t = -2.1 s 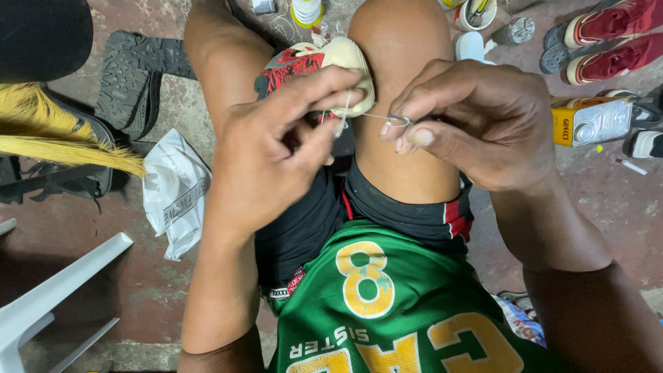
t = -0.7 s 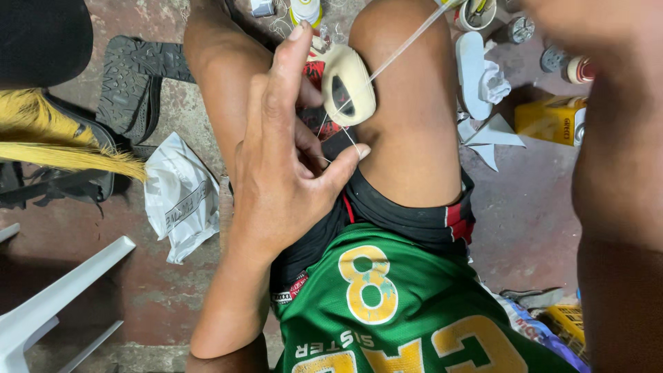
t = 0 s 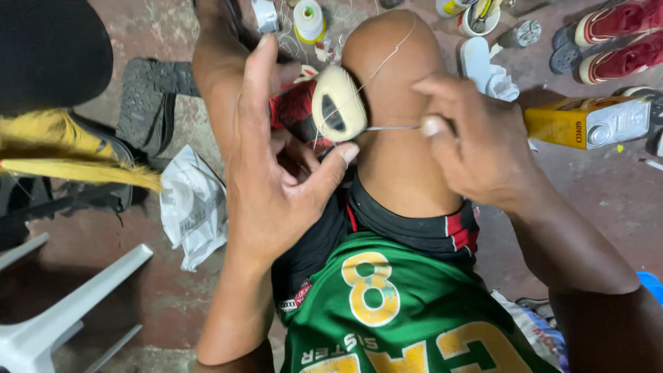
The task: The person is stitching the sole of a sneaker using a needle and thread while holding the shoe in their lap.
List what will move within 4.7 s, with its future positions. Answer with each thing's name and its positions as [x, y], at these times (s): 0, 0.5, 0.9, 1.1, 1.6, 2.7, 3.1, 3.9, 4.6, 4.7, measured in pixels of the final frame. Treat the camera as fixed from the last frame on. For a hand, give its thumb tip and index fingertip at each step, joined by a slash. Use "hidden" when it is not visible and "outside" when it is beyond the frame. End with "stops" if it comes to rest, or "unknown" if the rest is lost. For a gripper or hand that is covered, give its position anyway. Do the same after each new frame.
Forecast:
red, black and cream sneaker: [316, 109] [330, 110] [345, 135] [350, 123] [351, 131] [347, 127] [350, 125] [347, 125] [328, 131] [329, 132]
stitching awl: [420, 127] [426, 121] [445, 148] [445, 145] [464, 147] [454, 141] [443, 141] [437, 145] [444, 120] [452, 122]
white thread: [368, 83] [383, 108] [447, 141] [452, 152] [301, 173] [263, 144] [245, 142] [244, 138] [398, 128] [399, 133]
left hand: [352, 152]/[261, 44] [277, 129]/[281, 119] [357, 179]/[361, 158] [345, 162]/[333, 166] [240, 161]/[237, 193] [201, 152]/[199, 157] [358, 151]/[351, 147] [361, 155]/[354, 140] [330, 150]/[326, 134] [328, 151]/[321, 133]
right hand: [433, 119]/[433, 86] [382, 144]/[376, 79] [386, 183]/[398, 118] [387, 181]/[403, 121] [397, 175]/[418, 117] [393, 170]/[404, 112] [380, 172]/[390, 113] [396, 184]/[414, 68] [415, 130]/[425, 118] [419, 136]/[429, 128]

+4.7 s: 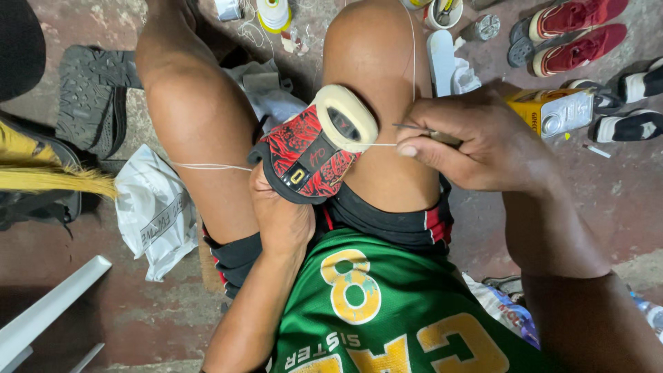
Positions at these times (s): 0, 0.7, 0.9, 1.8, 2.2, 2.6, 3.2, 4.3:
red, black and cream sneaker: [314, 145] [322, 138] [323, 138] [313, 158] [314, 157] [313, 159] [300, 153] [299, 119]
stitching awl: [433, 135] [450, 149] [426, 153] [310, 86] [327, 83] [364, 90] [378, 123] [388, 170]
white thread: [383, 145] [406, 129] [403, 69] [221, 163] [225, 157] [213, 160] [210, 165] [212, 169]
left hand: [313, 164]/[305, 146] [312, 163]/[316, 171] [325, 168]/[317, 175] [316, 173]/[314, 177] [314, 177]/[311, 176] [316, 187]/[312, 183] [271, 173]/[298, 147] [301, 165]/[301, 158]
right hand: [403, 149]/[411, 140] [450, 132]/[441, 140] [427, 128]/[421, 142] [276, 106]/[298, 109] [287, 98]/[305, 113] [321, 84]/[338, 107] [358, 82]/[360, 102] [384, 178]/[359, 152]

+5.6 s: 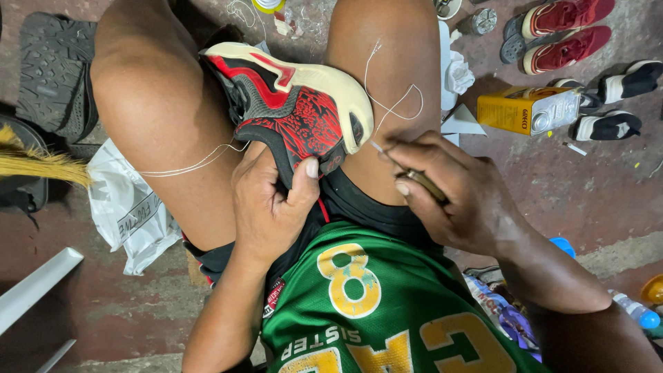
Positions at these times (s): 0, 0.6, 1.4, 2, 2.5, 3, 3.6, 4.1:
red, black and cream sneaker: [295, 109] [301, 106] [299, 105] [286, 105] [280, 112] stops
stitching awl: [412, 176] [403, 165] [399, 162] hidden hidden hidden [366, 142] [357, 143]
left hand: [312, 161]/[310, 141] [318, 160]/[314, 141] [320, 160]/[316, 141] [324, 162]/[309, 157] [328, 169]/[305, 157] [327, 174]/[302, 157] [323, 168]/[301, 162] [325, 166]/[308, 149]
right hand: [397, 179]/[379, 141] [399, 175]/[374, 142] [408, 177]/[375, 134] [413, 169]/[389, 141] [419, 154]/[369, 134] [410, 152]/[369, 133] [384, 145]/[359, 140] [372, 145]/[353, 142]

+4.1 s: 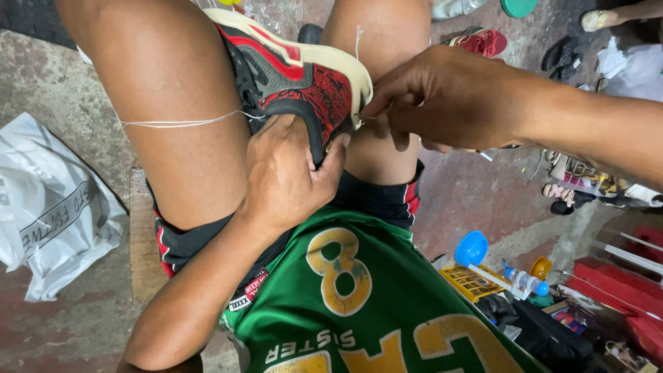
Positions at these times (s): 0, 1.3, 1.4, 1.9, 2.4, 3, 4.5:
red, black and cream sneaker: [298, 83] [334, 83] [339, 79] [348, 102] [323, 103] [315, 100] [317, 90]
stitching awl: [375, 118] [451, 105] [455, 105] hidden hidden hidden hidden
white thread: [186, 123] [193, 181] [195, 178] [193, 147] [184, 169] [176, 169] [173, 162]
left hand: [343, 140]/[326, 123] [290, 192]/[266, 149] [322, 179]/[303, 144] [320, 152]/[327, 156] [329, 129]/[339, 137] [335, 134]/[345, 132] [322, 135]/[336, 138]
right hand: [393, 118]/[368, 119] [463, 120]/[449, 99] [466, 120]/[455, 100] [467, 129]/[443, 123] [433, 128]/[449, 118] [423, 130]/[435, 123] [423, 122]/[407, 109]

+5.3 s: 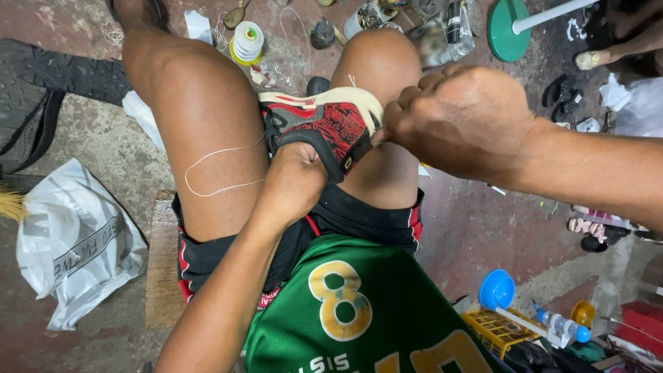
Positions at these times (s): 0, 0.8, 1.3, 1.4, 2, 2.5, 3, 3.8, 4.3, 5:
red, black and cream sneaker: [323, 126] [318, 130] [325, 125] [341, 119] [361, 120] [353, 131] [358, 130] [360, 116] [356, 119] [336, 128]
stitching awl: hidden [387, 109] [401, 112] [405, 116] [364, 124] [385, 134] [406, 145] [365, 166] [377, 151] [392, 132]
white thread: [202, 194] [213, 181] [362, 111] [364, 114] [359, 130] [353, 131] [346, 135] [378, 169] [381, 107] [373, 148]
left hand: [329, 161]/[350, 159] [305, 151]/[318, 153] [317, 158]/[305, 133] [350, 146]/[336, 118] [360, 136]/[356, 129] [339, 131]/[334, 131] [322, 123]/[318, 112] [384, 175]/[369, 77] [389, 166]/[354, 61] [300, 157]/[301, 140]
right hand: [384, 133]/[414, 120] [413, 113]/[461, 89] [386, 132]/[422, 123] [384, 135]/[422, 125] [386, 124]/[411, 118] [385, 180]/[384, 161] [378, 155]/[383, 142] [367, 149]/[376, 136] [428, 115]/[416, 81] [369, 169]/[360, 103]

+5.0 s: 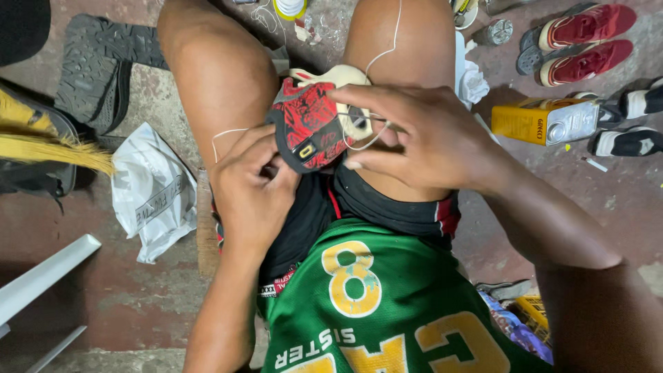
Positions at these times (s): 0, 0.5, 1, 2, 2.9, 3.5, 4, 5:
red, black and cream sneaker: [319, 119] [313, 122] [318, 121] [315, 133] [324, 133] [322, 137] [305, 133] [310, 154]
stitching awl: [381, 122] [429, 145] [435, 139] [401, 144] [434, 147] [361, 71] [442, 94] [383, 162]
white thread: [363, 140] [411, 150] [295, 159] [358, 50] [363, 59] [363, 32] [386, 119] [332, 134]
left hand: [285, 151]/[284, 133] [349, 169]/[341, 156] [247, 162]/[215, 203] [322, 156]/[303, 167] [317, 157]/[320, 151] [321, 158]/[319, 154] [292, 151]/[291, 134] [308, 193]/[287, 202]
right hand: [358, 163]/[340, 92] [381, 176]/[392, 117] [384, 167]/[400, 114] [357, 171]/[359, 113] [408, 182]/[409, 78] [375, 92]/[367, 78] [411, 114]/[419, 120] [346, 166]/[358, 169]

